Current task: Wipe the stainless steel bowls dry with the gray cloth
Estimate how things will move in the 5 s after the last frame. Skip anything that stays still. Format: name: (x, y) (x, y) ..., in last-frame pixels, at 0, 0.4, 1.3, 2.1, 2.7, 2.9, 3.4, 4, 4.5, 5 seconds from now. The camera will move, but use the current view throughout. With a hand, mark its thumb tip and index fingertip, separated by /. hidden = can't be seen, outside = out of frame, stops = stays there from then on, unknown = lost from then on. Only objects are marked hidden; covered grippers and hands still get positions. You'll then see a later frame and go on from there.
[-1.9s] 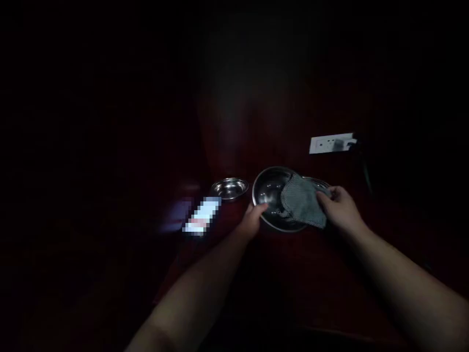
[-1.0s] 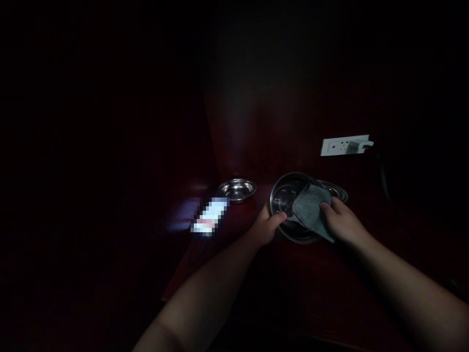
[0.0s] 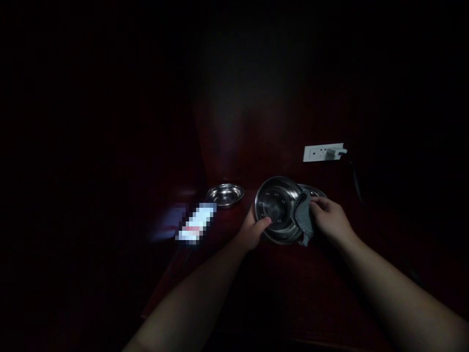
large stainless steel bowl: (281, 210) (284, 212) (287, 216) (285, 213) (287, 218) (287, 218) (283, 211) (284, 217) (282, 209) (285, 218)
left hand: (270, 218)/(266, 201) (277, 224)/(272, 199) (272, 230)/(276, 211) (278, 225)/(271, 203) (271, 229)/(275, 211) (273, 219)/(270, 201) (278, 220)/(269, 198) (270, 215)/(269, 200) (271, 215)/(264, 197) (268, 211)/(267, 198)

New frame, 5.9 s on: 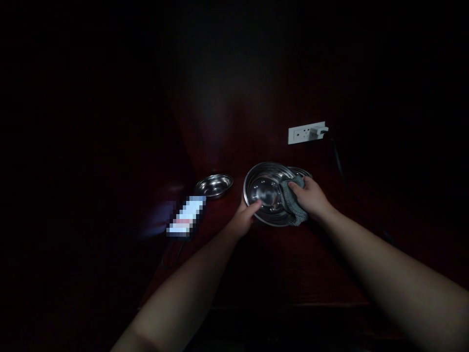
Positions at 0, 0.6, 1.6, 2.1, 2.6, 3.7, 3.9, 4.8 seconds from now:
left hand: (262, 201)/(256, 187) (261, 201)/(256, 187) (258, 203)/(259, 194) (259, 204)/(260, 195) (258, 204)/(259, 195) (265, 206)/(256, 186) stops

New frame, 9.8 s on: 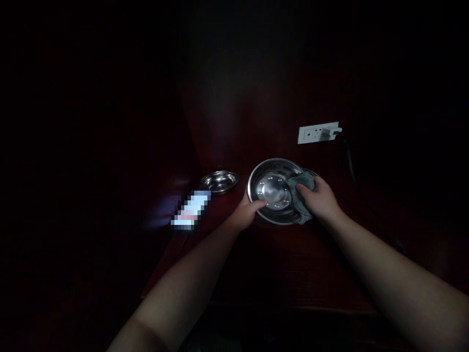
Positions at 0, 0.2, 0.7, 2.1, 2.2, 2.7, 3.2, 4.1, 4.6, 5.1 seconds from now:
large stainless steel bowl: (276, 192) (277, 194) (280, 200) (276, 190) (278, 187) (276, 184) (279, 182) (280, 184) (277, 178) (277, 182)
gray cloth: (301, 195) (302, 195) (302, 197) (301, 188) (302, 186) (300, 187) (305, 183) (306, 183) (303, 183) (300, 183)
right hand: (296, 185)/(300, 183) (297, 186)/(301, 183) (296, 186)/(302, 185) (301, 182)/(307, 181) (302, 180)/(309, 180) (300, 182)/(307, 181) (305, 179)/(312, 179) (307, 176)/(315, 177) (302, 178)/(309, 177) (297, 183)/(295, 176)

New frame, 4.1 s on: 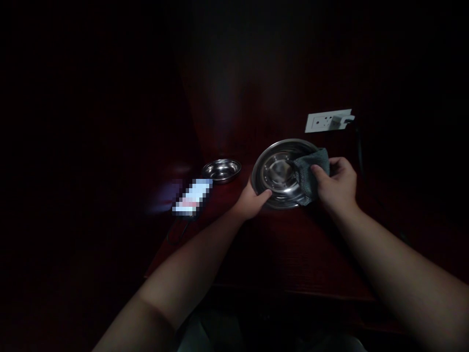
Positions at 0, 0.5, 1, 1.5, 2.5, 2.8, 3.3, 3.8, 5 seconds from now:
large stainless steel bowl: (284, 173) (282, 166) (281, 171) (282, 170) (283, 171) (284, 171) (285, 173) (285, 173) (290, 164)
gray cloth: (311, 173) (308, 172) (305, 173) (305, 170) (313, 170) (317, 167) (321, 166) stops
left hand: (272, 190)/(264, 170) (270, 186)/(264, 175) (265, 187)/(260, 174) (265, 185)/(263, 178) (262, 182)/(257, 167) (261, 184)/(261, 168) (260, 187)/(265, 170) (259, 187)/(264, 171) (265, 182)/(253, 162)
right hand: (313, 166)/(321, 166) (307, 167)/(315, 167) (302, 172)/(300, 165) (302, 171)/(311, 168) (304, 174)/(314, 166) (308, 174)/(316, 169) (315, 174)/(322, 176) (312, 175)/(321, 176) (306, 170)/(317, 164)

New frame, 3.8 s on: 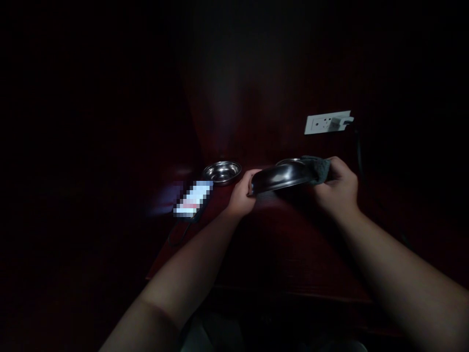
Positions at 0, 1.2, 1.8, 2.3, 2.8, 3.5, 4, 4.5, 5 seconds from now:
large stainless steel bowl: (284, 176) (289, 167) (283, 173) (283, 174) (293, 165) (288, 171) stops
gray cloth: (317, 169) (321, 170) (318, 173) (320, 170) (303, 177) (294, 184) (297, 184) (298, 182) (299, 181)
left hand: (259, 190)/(263, 174) (264, 184)/(253, 165) (263, 183)/(259, 174) (262, 184)/(259, 171) (269, 189)/(259, 170) (268, 189)/(270, 185) (270, 190)/(262, 169) (267, 187)/(261, 171) (264, 187)/(265, 182)
right hand: (311, 178)/(320, 179) (305, 173)/(316, 167) (300, 177)/(309, 169) (304, 177)/(311, 169) (301, 175)/(306, 165) (292, 181)/(297, 171) (294, 180)/(299, 170) (296, 180)/(303, 172) (294, 180)/(300, 169)

